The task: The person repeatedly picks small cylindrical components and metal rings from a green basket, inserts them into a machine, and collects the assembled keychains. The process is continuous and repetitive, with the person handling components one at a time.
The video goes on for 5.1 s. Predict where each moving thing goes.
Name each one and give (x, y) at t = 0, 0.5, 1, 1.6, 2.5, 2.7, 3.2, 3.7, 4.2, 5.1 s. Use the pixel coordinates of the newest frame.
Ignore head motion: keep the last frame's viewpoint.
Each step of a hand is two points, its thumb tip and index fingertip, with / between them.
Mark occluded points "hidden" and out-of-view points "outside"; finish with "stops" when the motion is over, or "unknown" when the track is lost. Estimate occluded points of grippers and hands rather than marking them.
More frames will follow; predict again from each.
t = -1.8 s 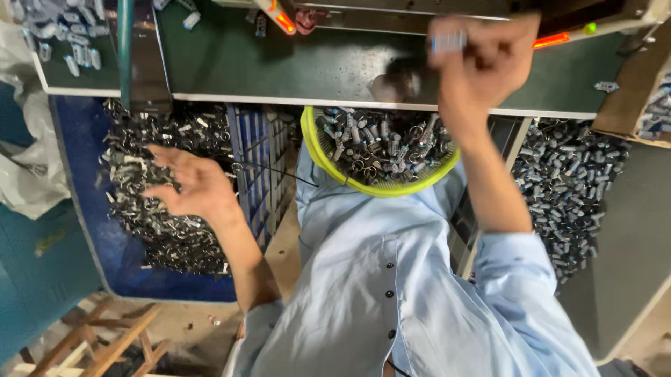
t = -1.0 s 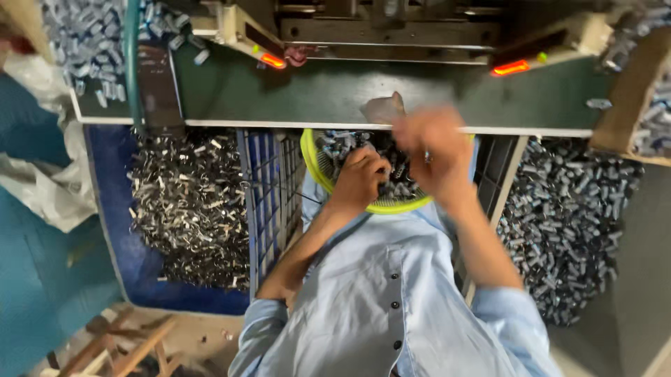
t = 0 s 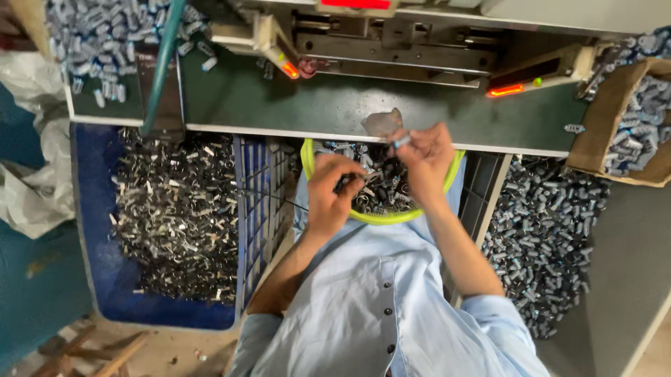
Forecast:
small grey-blue cylindrical component: hidden hidden (357, 183) (371, 171) hidden hidden hidden hidden hidden hidden
small grey-blue cylindrical component: hidden hidden hidden hidden hidden hidden (392, 186) (417, 167) hidden hidden
bunch of metal ring clips: (346, 182) (335, 181) (337, 184) (350, 191) (348, 194) (353, 193) (365, 191) (357, 195) (357, 192) (348, 184)
left hand: (358, 180)/(358, 173) (329, 165)/(342, 175) (351, 182)/(345, 171) (340, 198)/(341, 196) (361, 194)/(358, 185) (392, 179)/(384, 170) (379, 187)/(380, 181) (357, 194)/(361, 185) (349, 189)/(358, 180) (369, 182)/(366, 174)
right hand: (401, 138)/(418, 131) (420, 32)/(405, 16) (360, 181)/(364, 172) (369, 172)/(383, 165) (429, 151)/(419, 146) (437, 182)/(431, 177) (394, 189)/(401, 177) (408, 168)/(421, 158) (423, 36)/(409, 24) (386, 183)/(396, 178)

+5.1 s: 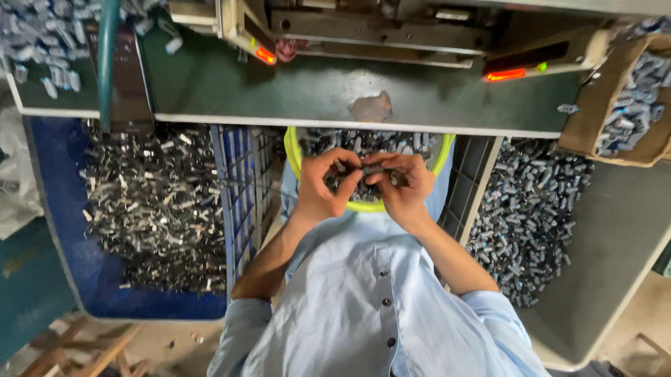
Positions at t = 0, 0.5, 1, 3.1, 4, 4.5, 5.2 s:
small grey-blue cylindrical component: (372, 170) (407, 115) hidden hidden hidden hidden hidden
bunch of metal ring clips: hidden hidden hidden (344, 168) hidden hidden (323, 167)
left hand: (360, 172)/(356, 165) (288, 189)/(328, 195) (365, 170)/(360, 157) (357, 168)/(355, 164) (356, 174)/(354, 172) (332, 157)/(320, 158) (332, 161)/(327, 163)
right hand: (376, 171)/(387, 167) (401, 102)/(429, 98) (408, 31)/(402, 21) (405, 38)/(393, 28) (393, 149)/(404, 143) (417, 32)/(412, 21) (366, 175)/(362, 156)

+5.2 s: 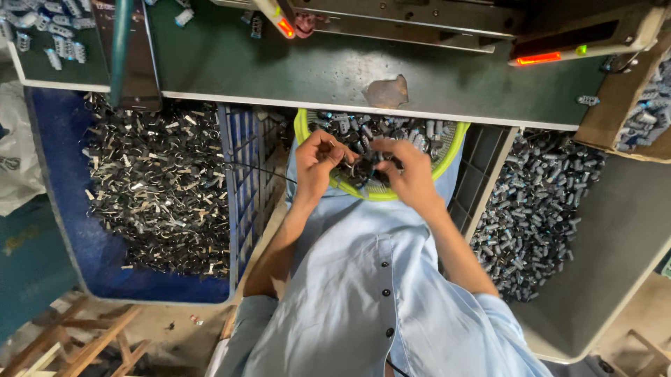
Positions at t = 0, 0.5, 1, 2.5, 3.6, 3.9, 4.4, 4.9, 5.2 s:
small grey-blue cylindrical component: hidden hidden hidden hidden (367, 150) (409, 129) hidden hidden hidden
bunch of metal ring clips: (333, 153) (337, 154) (343, 154) (346, 158) (336, 154) (335, 155) (328, 152) (342, 156) (342, 157)
left hand: (343, 147)/(338, 149) (346, 154)/(343, 144) (352, 157)/(356, 146) (348, 167)/(344, 145) (353, 154)/(349, 144) (358, 170)/(345, 143) (350, 154)/(340, 140) (357, 158)/(346, 139) (360, 163)/(363, 155)
right hand: (378, 162)/(375, 143) (374, 158)/(376, 144) (408, 124)/(421, 127) (377, 154)/(362, 141) (381, 152)/(379, 145) (417, 124)/(428, 124) outside (368, 147)/(367, 139) (378, 144)/(390, 145)

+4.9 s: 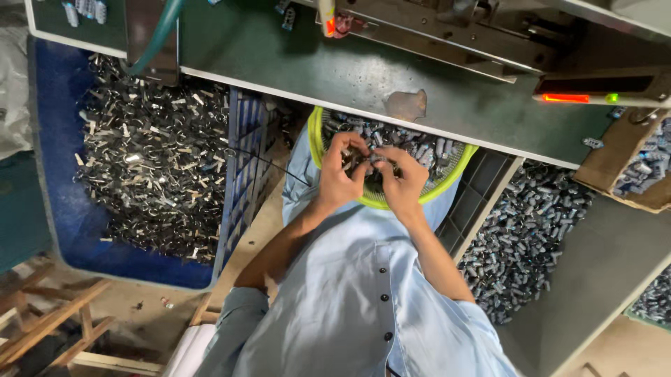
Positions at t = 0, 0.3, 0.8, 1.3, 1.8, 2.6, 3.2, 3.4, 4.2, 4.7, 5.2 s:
small grey-blue cylindrical component: (374, 158) (386, 157) (464, 107) hidden hidden hidden hidden hidden hidden hidden hidden
small grey-blue cylindrical component: hidden hidden hidden hidden (382, 173) (445, 156) hidden hidden hidden hidden hidden
small grey-blue cylindrical component: hidden hidden hidden hidden hidden hidden hidden hidden (380, 151) (389, 156) (465, 64)
bunch of metal ring clips: (352, 159) (352, 161) (351, 164) (323, 158) (350, 163) (343, 177) (338, 188) (341, 180) (360, 156) (352, 158) (345, 160)
left hand: (367, 163)/(360, 144) (369, 169)/(375, 163) (356, 154)/(357, 146) (339, 153)/(329, 143) (361, 166)/(352, 150) (342, 154)/(338, 150) (319, 197)/(352, 183) (347, 203)/(354, 178) (374, 169)/(376, 146) (372, 169)/(379, 158) (353, 160)/(350, 152)
right hand: (379, 155)/(380, 147) (388, 153)/(400, 156) (467, 104)/(495, 101) (484, 25)/(476, 12) (378, 175)/(378, 161) (431, 160)/(443, 161) (475, 11)/outside (473, 15)/(468, 7) (393, 167)/(388, 159) (381, 159)/(397, 154) (463, 72)/(478, 73)

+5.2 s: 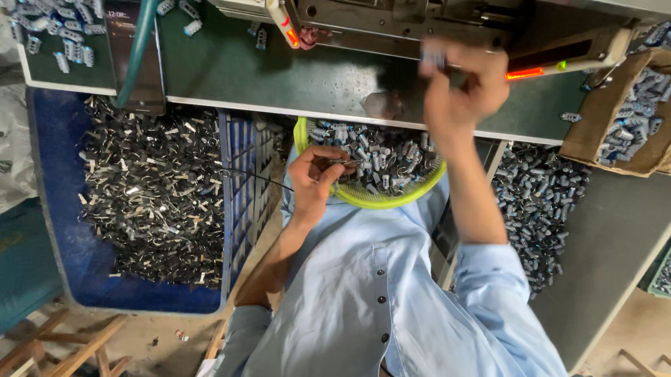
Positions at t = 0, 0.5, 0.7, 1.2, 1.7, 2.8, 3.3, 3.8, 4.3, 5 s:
small grey-blue cylindrical component: hidden hidden hidden hidden hidden (346, 166) (360, 158) hidden hidden hidden
bunch of metal ring clips: (333, 165) (329, 172) (325, 173) (337, 169) (339, 170) (322, 165) (333, 166) (328, 171) (322, 177) (329, 168)
left hand: (342, 165)/(338, 157) (351, 174)/(340, 168) (347, 175)/(336, 171) (355, 179)/(332, 180) (355, 171)/(355, 160) (335, 165)/(332, 155) (354, 165)/(348, 154) (345, 184)/(348, 174) (323, 173)/(329, 175) (344, 165)/(344, 165)
right hand: (432, 67)/(445, 65) (426, 60)/(415, 53) (365, 159)/(363, 147) (378, 160)/(375, 151) (381, 160)/(389, 153) (342, 174)/(351, 157) (371, 160)/(370, 147) (437, 43)/(441, 29) (369, 139)/(368, 122) (384, 142)/(403, 138)

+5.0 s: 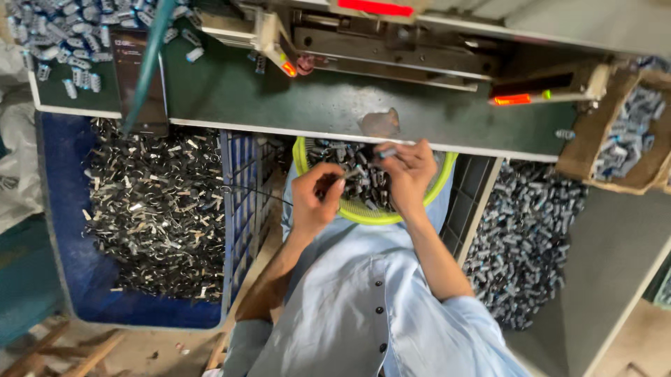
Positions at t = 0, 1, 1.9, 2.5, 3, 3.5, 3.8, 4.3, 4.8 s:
small grey-blue cylindrical component: hidden (347, 182) (426, 91) hidden hidden hidden hidden hidden hidden
small grey-blue cylindrical component: hidden hidden hidden hidden (371, 176) (396, 147) hidden hidden hidden
bunch of metal ring clips: hidden hidden hidden hidden (349, 181) (321, 190) (331, 194) (344, 189) (355, 186)
left hand: (342, 182)/(342, 181) (335, 190)/(330, 185) (212, 223)/(208, 216) (347, 170)/(355, 161) (365, 180)/(361, 175) (330, 180)/(334, 179) (317, 189)/(338, 197) (332, 185)/(351, 194) (362, 189)/(362, 179)
right hand: (382, 158)/(400, 154) (350, 183)/(349, 166) (420, 97)/(436, 93) (421, 96)/(409, 91) (377, 179)/(386, 174) (401, 135)/(424, 127) (433, 47)/(433, 45) (409, 84)/(401, 73) (371, 187)/(378, 179)

